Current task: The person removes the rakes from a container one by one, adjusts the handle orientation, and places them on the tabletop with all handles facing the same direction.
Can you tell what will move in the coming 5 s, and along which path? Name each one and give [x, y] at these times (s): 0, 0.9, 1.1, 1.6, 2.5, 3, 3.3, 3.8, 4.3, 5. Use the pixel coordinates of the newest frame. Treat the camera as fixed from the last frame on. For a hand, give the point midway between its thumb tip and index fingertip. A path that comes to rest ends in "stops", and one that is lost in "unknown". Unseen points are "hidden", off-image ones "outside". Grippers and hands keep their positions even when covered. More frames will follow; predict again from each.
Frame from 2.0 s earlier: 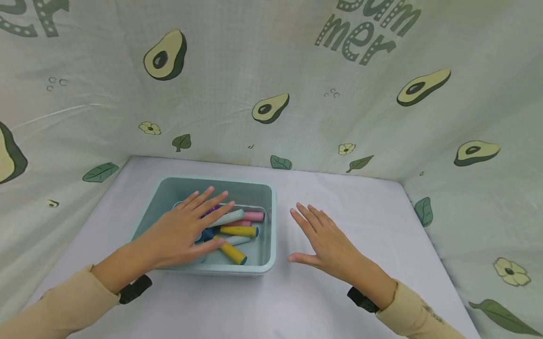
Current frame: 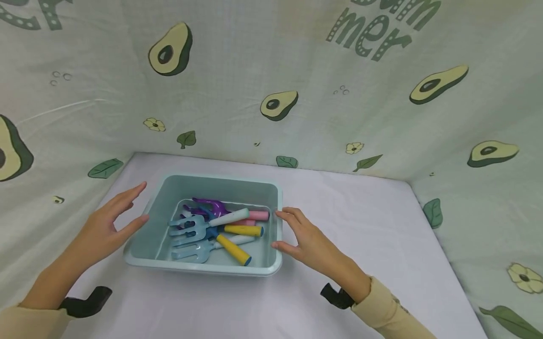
light blue toy rake: [211, 223] [211, 223] [211, 223] [211, 223] [211, 223] [211, 223] [210, 223] [211, 223] [213, 223] [211, 208]
left hand: [143, 203] [140, 215] stops
right hand: [275, 232] [270, 225] [265, 222] [246, 213] [229, 207] [231, 214] [235, 217] [230, 220] [226, 218] [229, 208]

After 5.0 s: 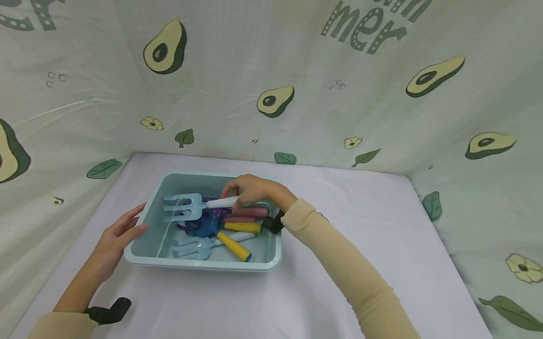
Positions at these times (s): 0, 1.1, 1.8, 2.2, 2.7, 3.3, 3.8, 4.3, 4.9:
light blue toy rake: [209, 204] [213, 187] [243, 195] [267, 201] [288, 211] [310, 213] [312, 220] [304, 231] [296, 234]
right hand: [227, 205] [239, 194] [270, 208] [292, 219] [309, 232] [325, 240] [325, 245] [314, 252] [304, 255]

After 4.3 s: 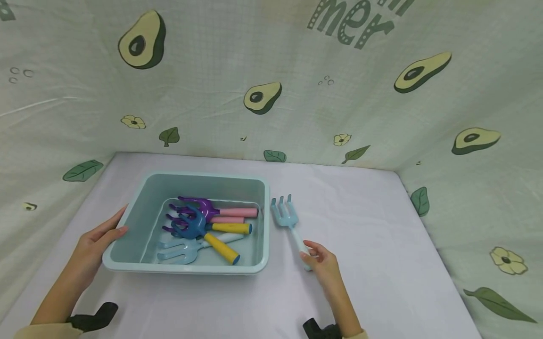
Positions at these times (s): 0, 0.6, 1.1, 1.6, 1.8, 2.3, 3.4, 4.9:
light blue toy rake: [294, 231] [286, 233] [281, 234] [280, 234] [278, 234] stops
right hand: [304, 251] [294, 255] [283, 255] [279, 255] [278, 255] [277, 251] [279, 248] [240, 205]

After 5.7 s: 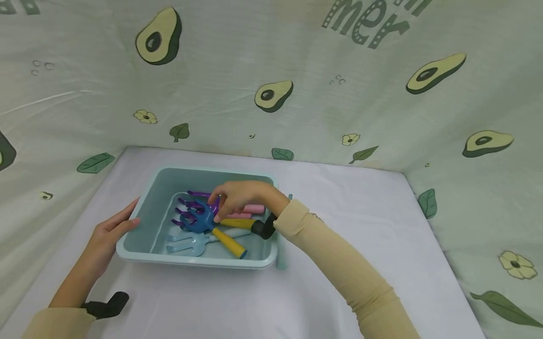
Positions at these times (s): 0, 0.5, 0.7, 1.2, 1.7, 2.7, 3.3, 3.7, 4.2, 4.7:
blue rake with yellow handle: [213, 230] [213, 230] [213, 230] [213, 230] [214, 229] [209, 229] [204, 224] [199, 221] [200, 216] [199, 225]
right hand: [209, 215] [212, 226] [216, 231] [221, 240] [223, 242] [220, 246] [217, 242] [208, 236] [205, 230] [208, 234]

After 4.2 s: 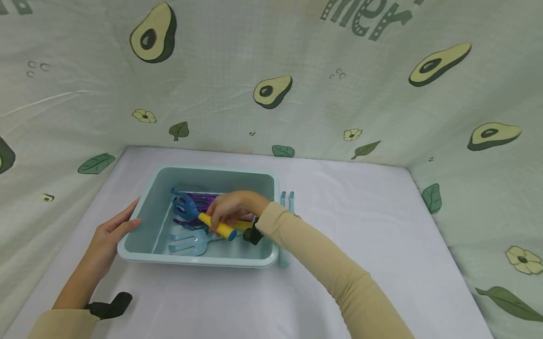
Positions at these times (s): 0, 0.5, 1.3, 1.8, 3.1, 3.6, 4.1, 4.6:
blue rake with yellow handle: [200, 216] [199, 224] [197, 213] [204, 196] [278, 196] [302, 206] [313, 216] [316, 225]
right hand: [206, 229] [208, 233] [208, 224] [215, 207] [287, 212] [309, 221] [318, 231] [321, 240]

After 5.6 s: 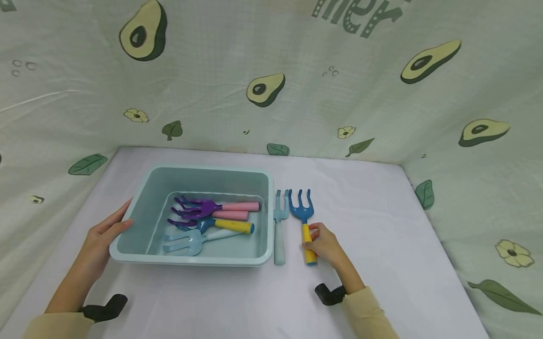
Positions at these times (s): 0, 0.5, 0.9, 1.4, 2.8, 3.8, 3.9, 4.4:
right hand: [309, 239] [308, 239] [307, 240] [307, 240] [309, 235] [302, 210] [298, 207] [268, 196]

